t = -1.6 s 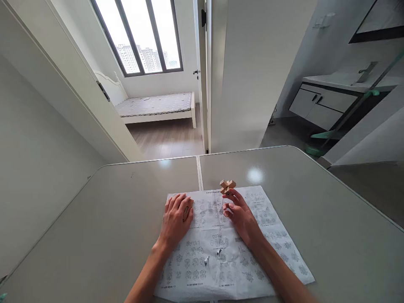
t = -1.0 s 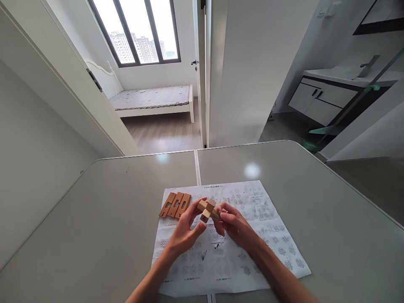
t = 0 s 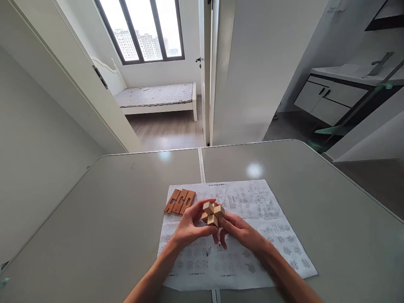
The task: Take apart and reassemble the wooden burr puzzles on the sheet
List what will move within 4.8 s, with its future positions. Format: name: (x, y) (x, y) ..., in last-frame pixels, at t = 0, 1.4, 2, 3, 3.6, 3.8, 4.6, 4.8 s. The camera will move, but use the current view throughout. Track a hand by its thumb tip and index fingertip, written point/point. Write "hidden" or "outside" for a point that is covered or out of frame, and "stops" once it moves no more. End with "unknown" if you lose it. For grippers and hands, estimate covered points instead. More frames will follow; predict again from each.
light wooden notched block: (213, 214) (216, 216) (217, 213) (224, 224) stops
light wooden double-notched block: (214, 214) (219, 214) (218, 206) (219, 204) (219, 205) (219, 205) (218, 241) (229, 213)
left hand: (217, 231)/(216, 202) (222, 230)/(217, 203) (222, 225)/(215, 202) (214, 211)/(216, 212) (213, 210)/(214, 208) (213, 212)/(214, 209) (215, 213)/(216, 213) (214, 214)/(211, 215)
right hand: (219, 220)/(211, 228) (219, 219)/(218, 220) (219, 215)/(215, 204) (218, 212)/(217, 210) (220, 211)/(216, 215) (221, 212)/(218, 218) (223, 245)/(227, 255) (232, 217)/(234, 223)

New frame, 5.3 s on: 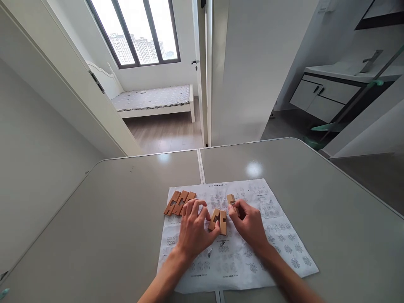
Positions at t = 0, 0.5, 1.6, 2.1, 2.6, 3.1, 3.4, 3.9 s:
light wooden notched block: (223, 223) (221, 222) hidden hidden (199, 204) stops
light wooden C-notched block: (214, 220) (215, 224) hidden hidden (192, 203) (192, 210) stops
light wooden double-notched block: (232, 203) (228, 207) (213, 203) (209, 202) (205, 200) stops
left hand: (213, 220)/(210, 221) (222, 227)/(225, 216) (211, 212)/(212, 198) (211, 211)/(212, 198) (211, 216)/(220, 212) (220, 229)/(228, 227) stops
right hand: (229, 207)/(237, 217) (227, 210)/(231, 217) (224, 216)/(216, 210) (223, 219)/(212, 211) (223, 217)/(214, 212) (227, 223)/(218, 220) stops

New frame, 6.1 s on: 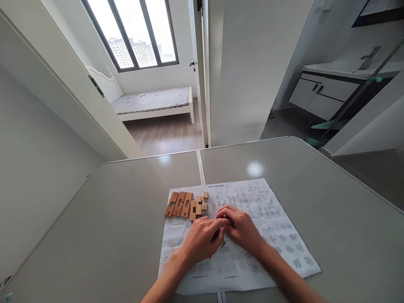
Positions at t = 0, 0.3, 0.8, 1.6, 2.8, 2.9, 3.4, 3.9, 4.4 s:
flat brown notched wooden slat: (172, 205) (172, 205) (172, 205) (172, 205) (173, 199) (174, 199) (165, 228) (200, 236) (204, 234)
flat brown notched wooden slat: (179, 205) (179, 205) (179, 205) (179, 205) (179, 202) (179, 202) (171, 232) (207, 248) (214, 242)
flat brown slat with oval slot: (186, 205) (186, 205) (186, 205) (186, 205) (186, 202) (187, 203) (180, 233) (216, 257) (222, 252)
left hand: (222, 229)/(228, 227) (221, 229)/(228, 227) (221, 229)/(228, 227) (221, 229)/(228, 227) (184, 205)/(172, 190) (185, 206)/(173, 191) (178, 241)/(166, 222) (205, 267)/(202, 236) (202, 244)/(198, 231)
right hand: (227, 223)/(219, 224) (226, 222)/(219, 224) (226, 223)/(219, 224) (226, 222)/(219, 224) (224, 218)/(219, 222) (224, 218)/(219, 222) (224, 219)/(219, 223) (225, 218)/(220, 222) (228, 254)/(223, 232)

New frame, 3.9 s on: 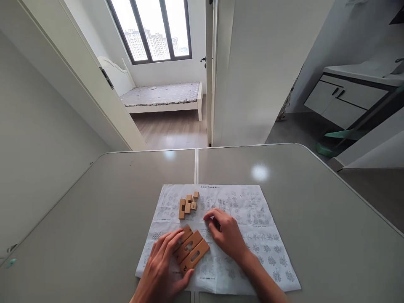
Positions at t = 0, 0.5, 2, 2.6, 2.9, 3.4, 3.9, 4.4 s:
flat brown notched wooden slat: (183, 235) (187, 234) (220, 233) (219, 238) (221, 243) (218, 243) (218, 240) (220, 240)
flat brown notched wooden slat: (189, 247) (196, 243) (233, 230) (237, 234) (237, 235) (239, 235) (239, 236) (238, 238)
left hand: (184, 264)/(184, 235) (184, 243)/(182, 230) (216, 236)/(218, 240) (215, 241)/(217, 246) (217, 246)/(217, 251) stops
right hand: (210, 220)/(205, 224) (208, 255)/(205, 234) (234, 234)/(229, 226) (239, 240)/(228, 233) (237, 240)/(231, 231) (235, 241)/(237, 224) (230, 241)/(238, 223) (227, 243)/(237, 223)

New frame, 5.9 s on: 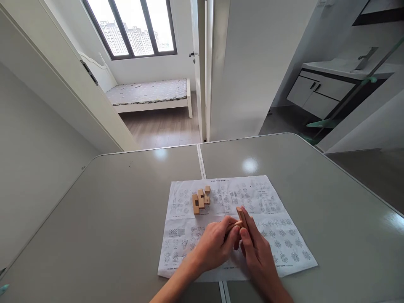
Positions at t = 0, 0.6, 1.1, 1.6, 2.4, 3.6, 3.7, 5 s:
flat brown notched wooden slat: (235, 226) (242, 220) (237, 218) (214, 203) (215, 202) (226, 212) (229, 214) (233, 216)
flat brown notched wooden slat: (242, 220) (239, 220) (237, 218) (215, 203) (216, 201) (221, 206) (225, 207) (233, 212)
flat brown slat with oval slot: hidden hidden hidden (214, 240) (246, 236) (237, 215) (238, 214) (232, 212)
left hand: (239, 228)/(242, 236) (235, 223)/(238, 231) (232, 219)/(235, 226) (208, 202)/(206, 216) (210, 202)/(210, 214) (224, 212)/(231, 216) (226, 215)/(232, 220) (229, 223)/(237, 231)
right hand: (243, 230)/(239, 210) (241, 231)/(236, 210) (242, 231)/(242, 209) (222, 244)/(217, 224) (247, 237)/(250, 240) (240, 215)/(228, 208) (241, 214)/(229, 210) (242, 216)/(237, 214)

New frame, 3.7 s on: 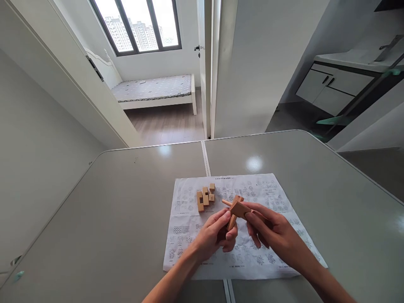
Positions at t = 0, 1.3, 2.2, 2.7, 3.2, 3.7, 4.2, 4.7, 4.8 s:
flat brown notched wooden slat: (234, 212) (238, 214) (238, 214) (264, 196) (271, 181) (270, 175) stops
flat brown notched wooden slat: (230, 205) (239, 211) (239, 211) (263, 196) (270, 180) (269, 175) stops
flat brown slat with oval slot: (244, 212) (238, 210) (238, 212) (264, 197) (272, 183) (270, 177) stops
left hand: (231, 213)/(237, 218) (235, 221)/(243, 229) (227, 216)/(243, 236) (241, 241)/(259, 232) (243, 242)/(259, 232) (243, 242)/(258, 231) (243, 247)/(261, 235) (218, 233)/(238, 234) (204, 201)/(206, 206)
right hand: (247, 213)/(235, 208) (248, 215)/(242, 212) (247, 218)/(241, 219) (270, 204)/(265, 210) (274, 189)/(275, 185) (272, 182)/(274, 177) (256, 182)/(258, 186) (222, 189)/(224, 194) (220, 187)/(223, 193)

